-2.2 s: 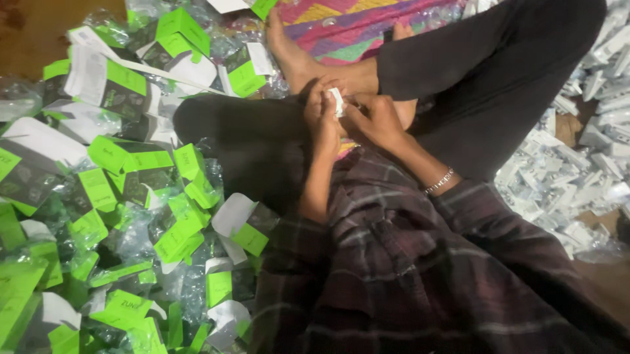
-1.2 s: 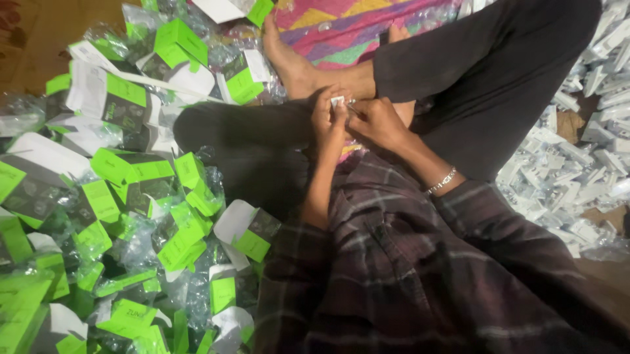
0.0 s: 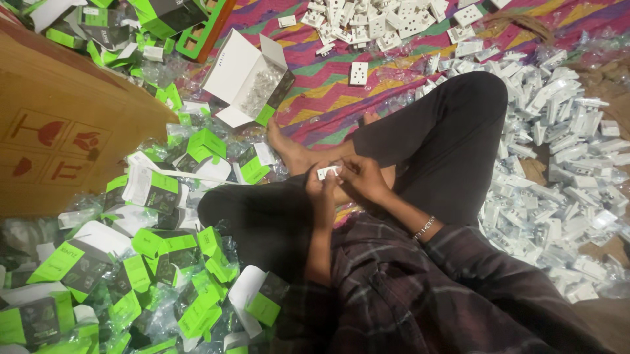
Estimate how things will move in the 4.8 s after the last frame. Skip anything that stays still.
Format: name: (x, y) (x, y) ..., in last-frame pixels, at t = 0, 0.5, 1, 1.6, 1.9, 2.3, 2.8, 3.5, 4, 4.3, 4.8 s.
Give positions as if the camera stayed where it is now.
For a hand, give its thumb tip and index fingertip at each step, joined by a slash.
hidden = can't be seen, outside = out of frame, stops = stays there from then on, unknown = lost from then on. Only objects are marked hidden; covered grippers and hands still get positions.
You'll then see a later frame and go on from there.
small white switch in clear wrap: (329, 173) (341, 174) (330, 172) (332, 174) (336, 175) (339, 175) (343, 174) (349, 173) (336, 173) (336, 174) (341, 176)
left hand: (330, 172)/(328, 162) (338, 173)/(340, 168) (330, 171)/(326, 163) (335, 172)/(336, 159) (342, 176)/(339, 160) (344, 176)/(342, 165) (350, 180)/(347, 165) (347, 177)/(354, 165) (334, 171)/(341, 168) (334, 169)/(341, 169) (337, 173)/(343, 173)
right hand: (341, 168)/(339, 165) (350, 156)/(351, 154) (337, 172)/(337, 169) (341, 172)/(340, 171) (346, 166)/(345, 166) (347, 165)/(345, 166) (351, 157)/(348, 162) (356, 146)/(360, 155) (341, 169)/(344, 156) (344, 167)/(344, 156) (355, 163)/(357, 162)

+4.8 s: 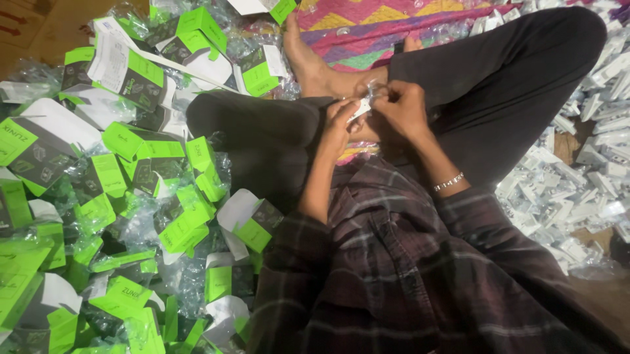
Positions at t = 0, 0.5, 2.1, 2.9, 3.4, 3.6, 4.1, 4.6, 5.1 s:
small white switch in clear wrap: hidden hidden (351, 106) (350, 107) (351, 110) (360, 92) (345, 100) stops
left hand: (357, 104)/(363, 106) (352, 91)/(354, 85) (263, 118)/(264, 105) (259, 98)/(258, 81) (254, 104)/(254, 93) (353, 85)/(349, 72) (337, 86)/(336, 77) (336, 83)/(353, 83) (328, 86)/(347, 83)
right hand: (379, 97)/(382, 96) (523, 79)/(541, 63) (359, 118)/(355, 101) (354, 117)/(352, 101) (355, 119)/(350, 101) (359, 100)/(356, 86) (365, 102)/(364, 91) (363, 109)/(359, 103) (372, 109)/(367, 101)

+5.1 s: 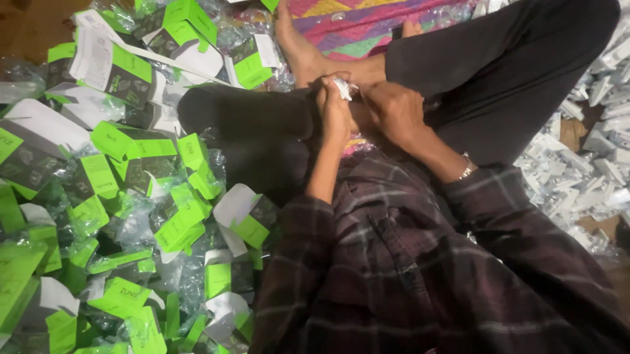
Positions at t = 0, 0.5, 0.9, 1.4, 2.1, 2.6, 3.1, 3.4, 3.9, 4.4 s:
small white switch in clear wrap: (343, 89) (345, 97) (340, 91) (343, 88) (341, 85) (347, 86) (350, 89) (348, 91) (358, 99) (352, 100)
thin metal hand tool: (359, 88) (361, 97) (358, 93) (357, 87) (355, 80) (362, 76) (369, 73) (375, 73) (393, 50) hidden
left hand: (324, 77)/(343, 73) (334, 78)/(354, 76) (344, 84)/(352, 79) (345, 82)/(345, 82) (341, 82)/(342, 73) (350, 85)/(344, 75) (342, 86)/(335, 71) (354, 85)/(348, 70) (358, 97)/(364, 76) (349, 85)/(358, 86)
right hand: (369, 100)/(363, 92) (356, 104)/(358, 93) (353, 101)/(359, 92) (353, 90)/(356, 85) (351, 82)/(352, 72) (358, 67)/(354, 68) (356, 68)/(352, 72) (361, 64)/(361, 70) (379, 42)/(372, 58) (371, 55)/(373, 51)

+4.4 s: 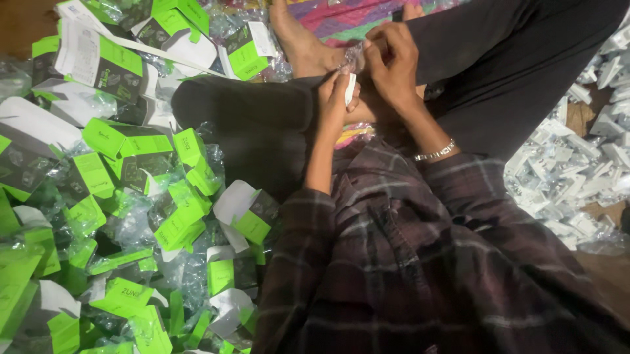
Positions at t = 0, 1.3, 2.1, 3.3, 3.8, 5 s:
left hand: (347, 73)/(357, 74) (371, 74)/(376, 87) (338, 59)/(351, 55) (337, 65)/(347, 50) (356, 67)/(358, 57) (370, 74)/(373, 67)
right hand: (369, 40)/(372, 36) outside (380, 45)/(381, 36) outside outside (571, 77)/(590, 60)

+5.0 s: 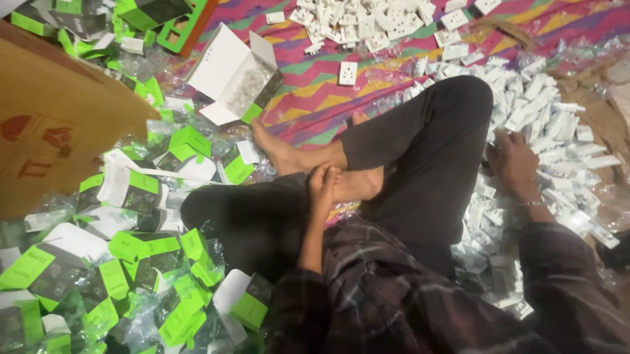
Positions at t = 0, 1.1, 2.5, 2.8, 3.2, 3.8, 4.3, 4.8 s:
small white switch in clear wrap: hidden (312, 166) (317, 166) (326, 168) (330, 167) stops
thin metal hand tool: hidden (331, 169) (330, 175) (336, 168) (344, 173) (343, 173) (343, 173) (342, 164)
left hand: (333, 166)/(335, 161) (312, 166)/(313, 154) (318, 167)/(320, 159) (324, 169)/(329, 161) (333, 171)/(332, 164) stops
right hand: (486, 146)/(494, 133) (342, 182)/(333, 166) (343, 190)/(324, 175) (333, 174)/(333, 165) (339, 176)/(346, 173) (338, 174)/(344, 174) (337, 174)/(338, 171) (339, 170)/(340, 167)

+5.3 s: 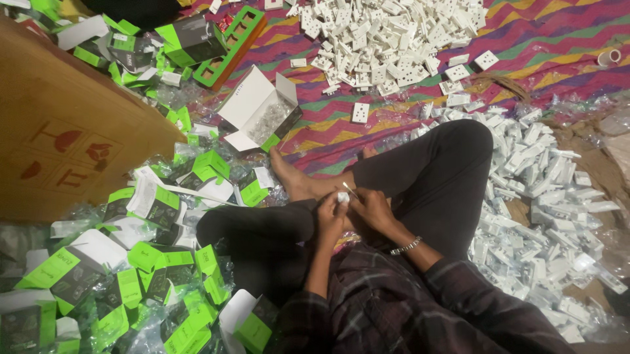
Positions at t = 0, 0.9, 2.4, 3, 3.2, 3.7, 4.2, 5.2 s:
small white switch in clear wrap: (343, 198) (337, 198) (344, 201) (346, 206) (343, 203) (349, 210) (337, 215) hidden
left hand: (346, 200)/(346, 191) (346, 197)/(347, 198) (336, 197)/(341, 190) (352, 208)/(352, 190) (344, 202)/(339, 188) (347, 205)/(352, 201) (340, 201)/(347, 204) (361, 208)/(364, 204)
right hand: (350, 198)/(352, 193) (349, 192)/(349, 191) (348, 192)/(347, 189) (352, 187)/(354, 190) (346, 190)/(349, 191) (349, 189)/(348, 191) (341, 205)/(342, 196) (290, 132)/(301, 127)

